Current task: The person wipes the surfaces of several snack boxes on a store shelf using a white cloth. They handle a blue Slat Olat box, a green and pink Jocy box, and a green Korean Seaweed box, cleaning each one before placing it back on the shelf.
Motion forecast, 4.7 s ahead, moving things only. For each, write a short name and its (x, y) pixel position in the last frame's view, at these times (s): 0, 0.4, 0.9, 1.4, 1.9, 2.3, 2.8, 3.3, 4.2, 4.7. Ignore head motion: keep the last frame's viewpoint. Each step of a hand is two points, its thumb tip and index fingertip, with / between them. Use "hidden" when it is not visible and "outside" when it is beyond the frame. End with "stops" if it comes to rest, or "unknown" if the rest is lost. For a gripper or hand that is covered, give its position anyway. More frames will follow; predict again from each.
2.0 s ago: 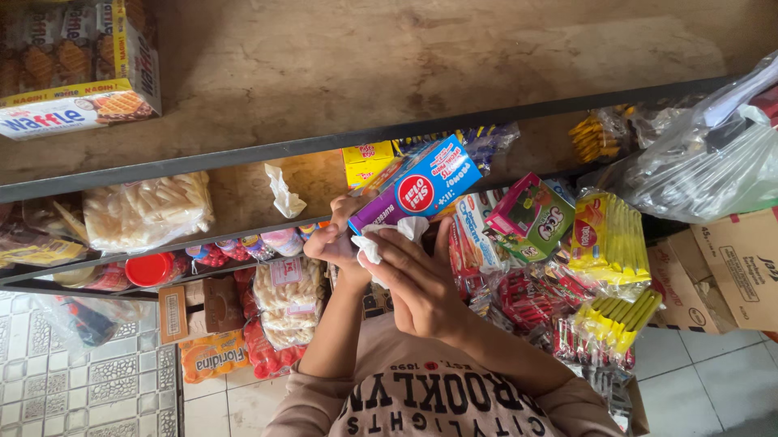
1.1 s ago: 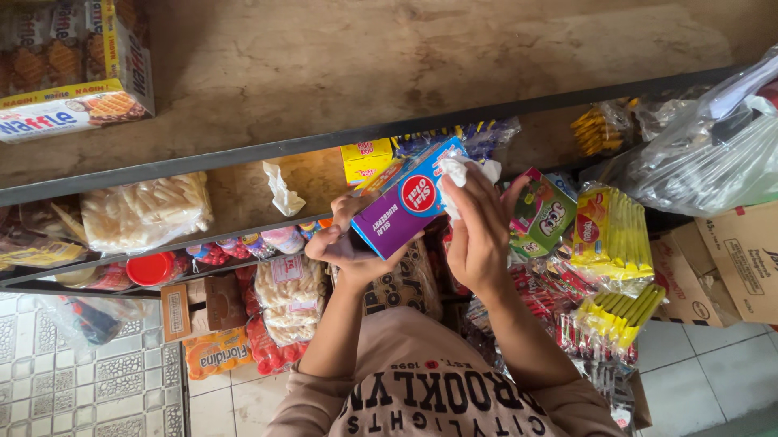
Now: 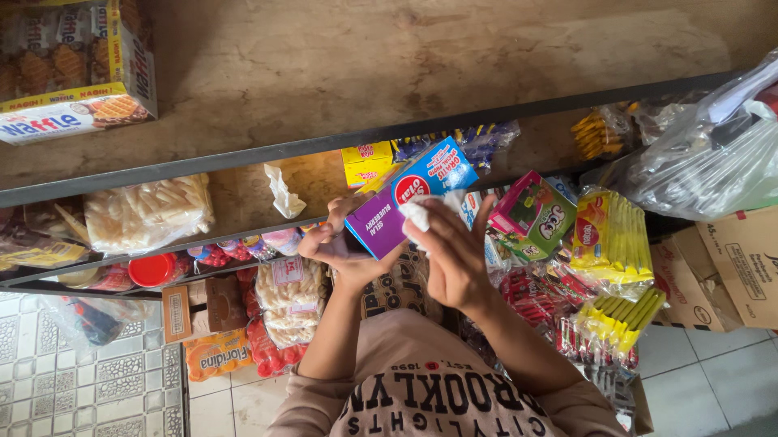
blue Slai O'lai box: (410, 194) (408, 197) (380, 207) (300, 90) (199, 23) (195, 11) outside outside outside outside
white cloth: (425, 215) (469, 177) (487, 187) (421, 74) (311, 54) (289, 49) (245, 19) (252, 2) (224, 4) outside
left hand: (407, 228)/(336, 232) (410, 230)/(333, 233) (391, 255)/(280, 244) (301, 155)/(205, 143) (219, 77)/outside (222, 86)/outside (186, 24)/outside outside outside (212, 29)/(198, 5)
right hand: (431, 238)/(406, 220) (472, 204)/(452, 180) (422, 221)/(473, 177) (332, 113)/(382, 61) (275, 78)/(297, 23) (275, 60)/(289, 40) (250, 36)/(229, 5) (258, 41)/outside (243, 26)/outside (233, 38)/outside

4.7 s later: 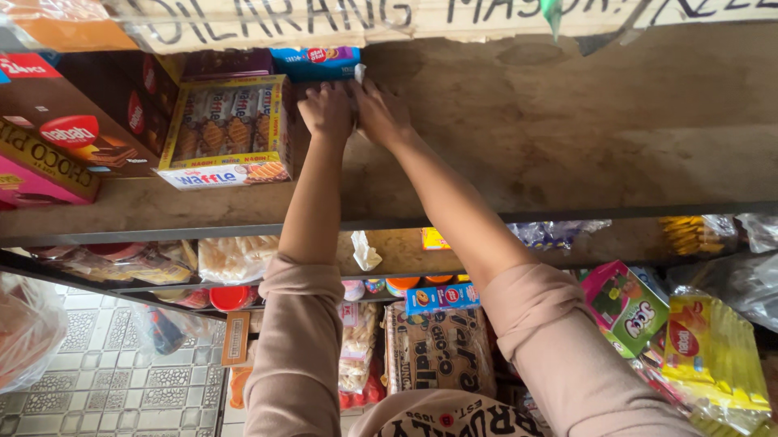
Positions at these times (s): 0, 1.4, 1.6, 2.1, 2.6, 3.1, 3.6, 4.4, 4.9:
blue Slai O'lai box: (442, 299) (442, 299) (442, 299) (457, 322) (454, 324) (454, 327) (501, 340) (608, 356) (722, 362)
white cloth: (360, 76) (528, 315) (516, 340) (491, 356) (483, 361) (491, 359) (513, 322) (627, 318) (759, 377)
left hand: (342, 108)/(335, 89) (506, 325)/(514, 314) (508, 349)/(511, 324) (454, 341)/(455, 312) (441, 318)/(442, 296) (444, 342)/(446, 304) (495, 364)/(491, 320) (565, 374)/(596, 323) (642, 392)/(694, 356)
right hand: (358, 118)/(352, 81) (520, 325)/(522, 296) (510, 340)/(509, 317) (486, 354)/(486, 333) (480, 362)/(479, 342) (489, 361)/(492, 341) (494, 367)/(502, 321) (593, 375)/(608, 327) (667, 385)/(708, 354)

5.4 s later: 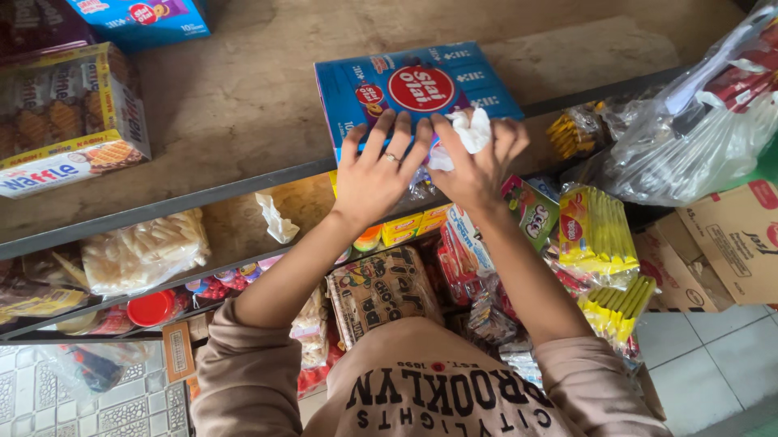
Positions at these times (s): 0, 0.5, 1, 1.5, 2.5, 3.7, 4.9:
blue Slai O'lai box: (419, 100) (378, 89) (386, 100) (385, 73) (409, 73) (410, 65) (414, 67)
white cloth: (464, 134) (447, 122) (456, 88) (430, 78) (345, 59) (367, 122) (439, 92)
left hand: (410, 153)/(427, 120) (398, 148)/(409, 108) (331, 83)/(288, 85) (348, 77)/(308, 67) (352, 109)/(304, 44) (345, 92)/(286, 46) (334, 93)/(283, 52)
right hand: (429, 146)/(437, 120) (416, 160)/(419, 113) (425, 101)/(451, 68) (410, 89)/(435, 63) (356, 111)/(330, 68) (370, 167)/(353, 137) (427, 128)/(424, 88)

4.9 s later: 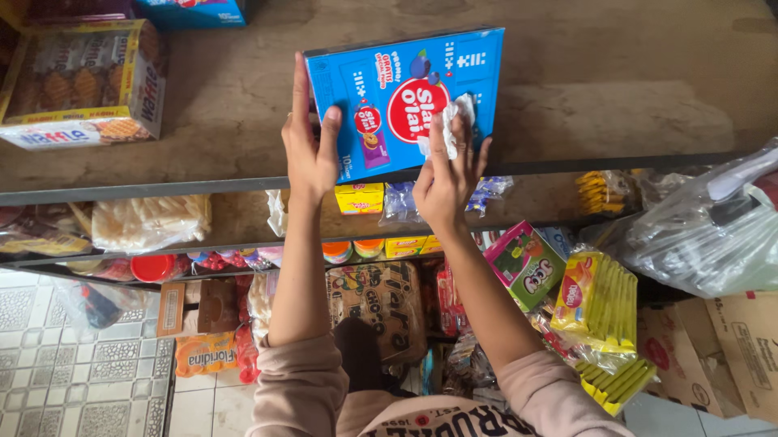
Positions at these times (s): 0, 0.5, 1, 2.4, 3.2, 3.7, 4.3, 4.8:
blue Slai O'lai box: (407, 104) (403, 104) (401, 100) (450, 94) (455, 127) (468, 119) (455, 128) (457, 127)
white cloth: (452, 125) (477, 128) (398, 145) (396, 123) (527, 93) (382, 150) (514, 110) (501, 114)
left hand: (336, 105)/(293, 54) (335, 108)/(293, 55) (330, 111)/(288, 54) (408, 144)/(370, 98) (410, 166)/(384, 129) stops
right hand: (433, 158)/(437, 117) (466, 150)/(478, 123) (382, 177)/(379, 143) (392, 156)/(382, 118) (516, 115)/(517, 69) (378, 177)/(360, 140) (510, 127)/(506, 89) (492, 134)/(493, 93)

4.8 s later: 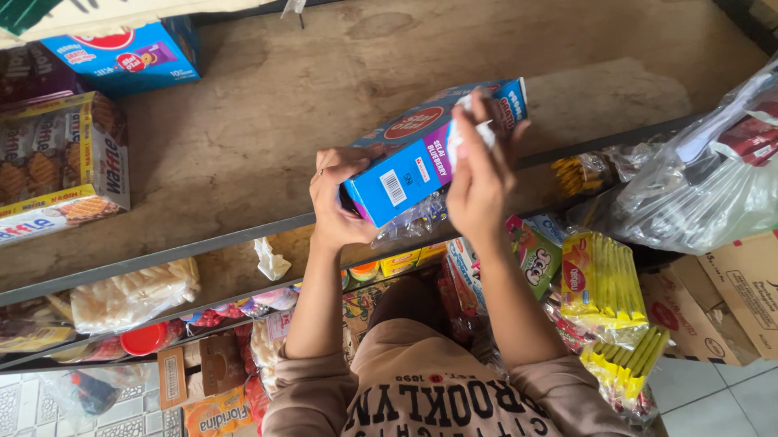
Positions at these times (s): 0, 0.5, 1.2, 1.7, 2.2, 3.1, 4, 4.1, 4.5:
blue Slai O'lai box: (432, 148) (436, 142) (401, 144) (356, 151) (400, 146) (397, 152) (394, 159) stops
white cloth: (470, 127) (387, 180) (498, 137) (455, 178) (522, 163) (388, 225) (476, 174) (477, 176) (415, 218)
left hand: (398, 194)/(363, 166) (389, 196)/(359, 167) (354, 199)/(335, 153) (395, 171)/(404, 135) (403, 206)/(388, 170) (394, 214)/(374, 180) stops
right hand: (466, 147)/(458, 110) (388, 205)/(370, 173) (505, 143)/(505, 113) (468, 185)/(464, 154) (536, 175)/(546, 144) (389, 253)/(376, 227) (470, 194)/(472, 166) (469, 195)/(473, 167) (409, 243)/(401, 218)

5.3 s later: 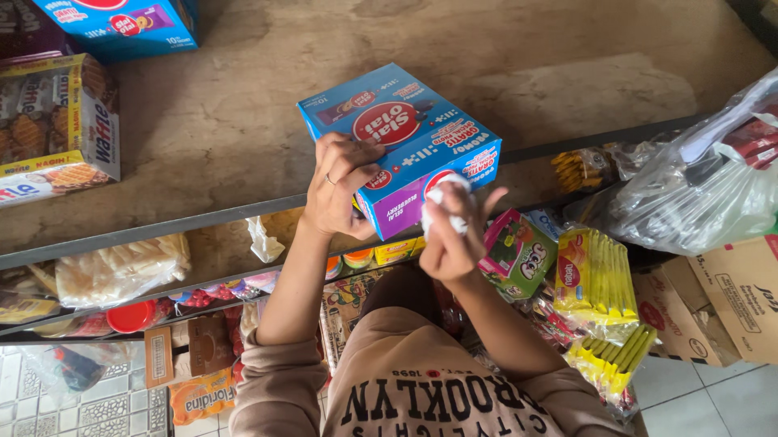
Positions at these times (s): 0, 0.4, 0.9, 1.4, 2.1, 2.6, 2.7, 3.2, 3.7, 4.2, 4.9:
blue Slai O'lai box: (399, 146) (397, 145) (398, 146) (397, 145) (402, 148) (401, 146) (401, 146) (399, 146) (400, 142) (399, 143) (396, 165)
white cloth: (445, 204) (473, 185) (387, 238) (445, 212) (411, 219) (433, 198) (463, 184) (460, 192) (398, 234) (494, 176) (467, 162)
left hand: (395, 198)/(375, 168) (393, 200)/(371, 169) (393, 206)/(369, 170) (392, 198)/(371, 170) (393, 202)/(375, 173) (397, 199)/(376, 171) (398, 199)/(378, 171) (398, 200)/(376, 170) (395, 204)/(375, 171) (397, 200)/(377, 169) (387, 246)/(338, 242)
right hand: (440, 219)/(428, 200) (464, 203)/(465, 175) (383, 261)/(366, 246) (441, 230)/(428, 212) (406, 239)/(392, 221) (437, 209)/(422, 189) (465, 196)/(455, 172) (452, 205)/(445, 181) (393, 249)/(380, 236) (493, 190)/(492, 168) (489, 179)/(477, 161)

